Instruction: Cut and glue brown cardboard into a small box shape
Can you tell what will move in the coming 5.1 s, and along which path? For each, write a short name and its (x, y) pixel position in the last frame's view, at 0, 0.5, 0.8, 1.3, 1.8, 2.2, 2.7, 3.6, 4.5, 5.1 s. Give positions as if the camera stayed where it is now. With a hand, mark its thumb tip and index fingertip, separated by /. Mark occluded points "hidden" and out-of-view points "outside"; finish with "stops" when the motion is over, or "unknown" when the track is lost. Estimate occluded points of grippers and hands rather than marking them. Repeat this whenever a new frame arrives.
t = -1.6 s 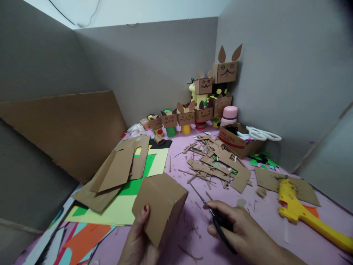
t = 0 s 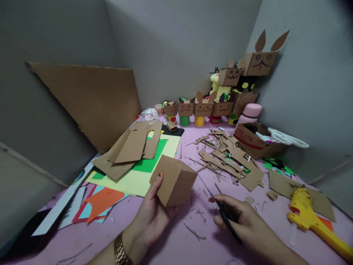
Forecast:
small brown cardboard box: (173, 181) (173, 180) (174, 180) (181, 183) (180, 183) (178, 183) (177, 183) (174, 181) (176, 182) (177, 181)
left hand: (166, 174)/(171, 170) (161, 174)/(174, 170) (166, 181)/(169, 169) (175, 191)/(179, 176) (180, 192)/(178, 174) (180, 196)/(176, 173) (178, 195)/(175, 174) (174, 193)/(173, 174) (173, 191)/(173, 173) (176, 192)/(179, 172)
right hand: (212, 220)/(206, 207) (210, 224)/(204, 209) (210, 223)/(203, 207) (212, 214)/(204, 200) (212, 212)/(206, 197) (213, 214)/(209, 200) (213, 216)/(210, 204) (215, 218)/(211, 209) (216, 219)/(213, 212) (217, 214)/(214, 210)

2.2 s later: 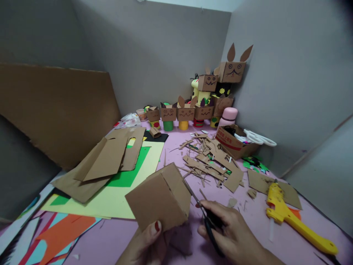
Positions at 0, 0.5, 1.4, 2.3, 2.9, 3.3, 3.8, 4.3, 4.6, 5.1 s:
small brown cardboard box: (159, 199) (158, 199) (155, 197) (157, 198) (158, 197) (157, 197) (157, 197) (158, 197) (155, 192) (162, 195)
black-handled scissors: (207, 217) (208, 217) (208, 217) (209, 217) (208, 217) (208, 216) (208, 215) (208, 216) (207, 229) (205, 233)
left hand: (159, 216)/(158, 186) (157, 215)/(157, 187) (153, 212)/(155, 188) (152, 211)/(155, 187) (155, 213)/(161, 185) (155, 215)/(162, 193) (153, 215)/(162, 191) (156, 214)/(162, 187) (148, 208)/(154, 184) (155, 207)/(163, 188)
right hand: (198, 228)/(194, 211) (199, 230)/(195, 216) (201, 233)/(197, 222) (201, 234)/(198, 225) (202, 228)/(200, 223) (206, 226)/(201, 221) (201, 227)/(198, 216) (204, 223)/(199, 214) (203, 254)/(197, 230) (200, 260)/(192, 232)

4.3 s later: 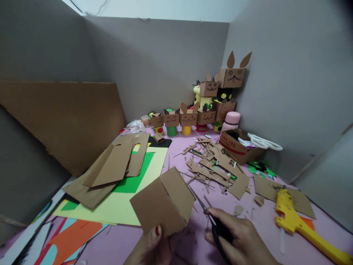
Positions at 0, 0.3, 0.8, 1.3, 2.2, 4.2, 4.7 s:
small brown cardboard box: (163, 203) (160, 198) (167, 201) (170, 201) (165, 199) hidden (168, 195)
black-handled scissors: (213, 223) (212, 237) (211, 241) (215, 242) hidden (210, 213) (207, 207)
left hand: (161, 220)/(167, 193) (153, 213)/(159, 189) (160, 213)/(168, 194) (161, 215)/(172, 203) (160, 210)/(163, 190) unknown
right hand: (210, 231)/(204, 221) (209, 262)/(202, 237) outside/(197, 239) outside/(199, 246) unknown

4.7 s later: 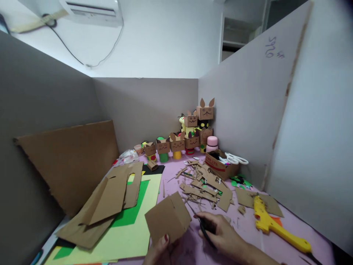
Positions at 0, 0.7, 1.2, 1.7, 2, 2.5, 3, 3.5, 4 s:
small brown cardboard box: (168, 219) (166, 217) (160, 215) (183, 232) (174, 226) (148, 203) (141, 201) (164, 219) (174, 223)
black-handled scissors: (202, 225) (200, 226) (202, 223) (208, 224) (204, 221) (210, 213) (205, 199) (203, 211) (200, 225)
left hand: (164, 234)/(167, 217) (163, 231)/(167, 216) (161, 233)/(162, 214) (182, 260)/(171, 218) (172, 245)/(162, 213) (142, 213)/(149, 207) (134, 213)/(145, 206) (157, 228)/(162, 210) (169, 240)/(159, 205)
right hand: (200, 235)/(192, 222) (199, 238)/(191, 231) (200, 231)/(193, 219) (202, 230)/(193, 215) (199, 223)/(196, 212) (200, 214)/(197, 206) (197, 202)/(190, 194) unknown

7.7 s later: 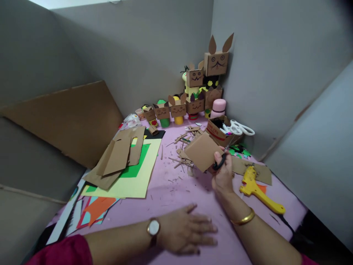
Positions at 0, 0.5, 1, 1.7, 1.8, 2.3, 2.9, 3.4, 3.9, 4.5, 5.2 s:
small brown cardboard box: (203, 152) (199, 155) (199, 156) (197, 158) (196, 159) (194, 159) (200, 157) (196, 162) (192, 168) (186, 173) (159, 194)
black-handled scissors: (221, 158) (218, 160) (218, 160) (214, 161) (213, 162) (212, 160) (218, 159) (214, 162) (209, 167) (204, 172) (188, 187)
small cardboard trimmings: (178, 180) (178, 180) (177, 167) (175, 165) (175, 165) (176, 165) (179, 162) (174, 167) stops
thin cardboard strip: (162, 152) (162, 152) (162, 152) (162, 152) (162, 152) hidden hidden (171, 155) stops
left hand: (200, 250)/(217, 239) (183, 232)/(201, 217) (168, 189)/(179, 170) (171, 203)/(183, 181) (175, 208)/(188, 193) (177, 166)/(172, 152) (179, 174)/(177, 151) (168, 166)/(172, 165) (172, 179)/(170, 177) (166, 183)/(163, 165) (152, 206)/(162, 178)
right hand: (216, 153)/(220, 147) (212, 155)/(216, 148) (211, 155)/(215, 149) (207, 156)/(212, 151) (206, 156)/(211, 151) (205, 157)/(210, 152) (212, 155)/(215, 150) (206, 159)/(211, 153) (200, 164)/(207, 156) (194, 172)/(201, 159) (178, 193)/(179, 182)

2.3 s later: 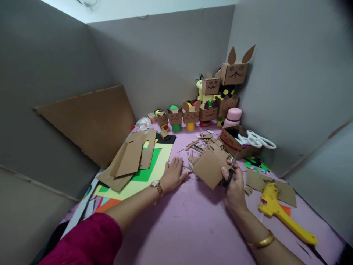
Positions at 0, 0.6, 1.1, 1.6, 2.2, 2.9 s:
small brown cardboard box: (210, 169) (216, 167) (211, 171) (208, 177) (202, 183) (174, 202)
black-handled scissors: (230, 172) (237, 171) (232, 173) (227, 178) (222, 183) (204, 198)
left hand: (189, 173)/(184, 158) (192, 182)/(191, 157) (181, 172)/(185, 172) (184, 187)/(183, 185) (181, 191)/(178, 172) (169, 215)/(176, 185)
right hand: (223, 167)/(227, 162) (231, 166)/(233, 161) (224, 169)/(228, 163) (218, 175)/(224, 166) (211, 182)/(217, 169) (194, 203)/(193, 191)

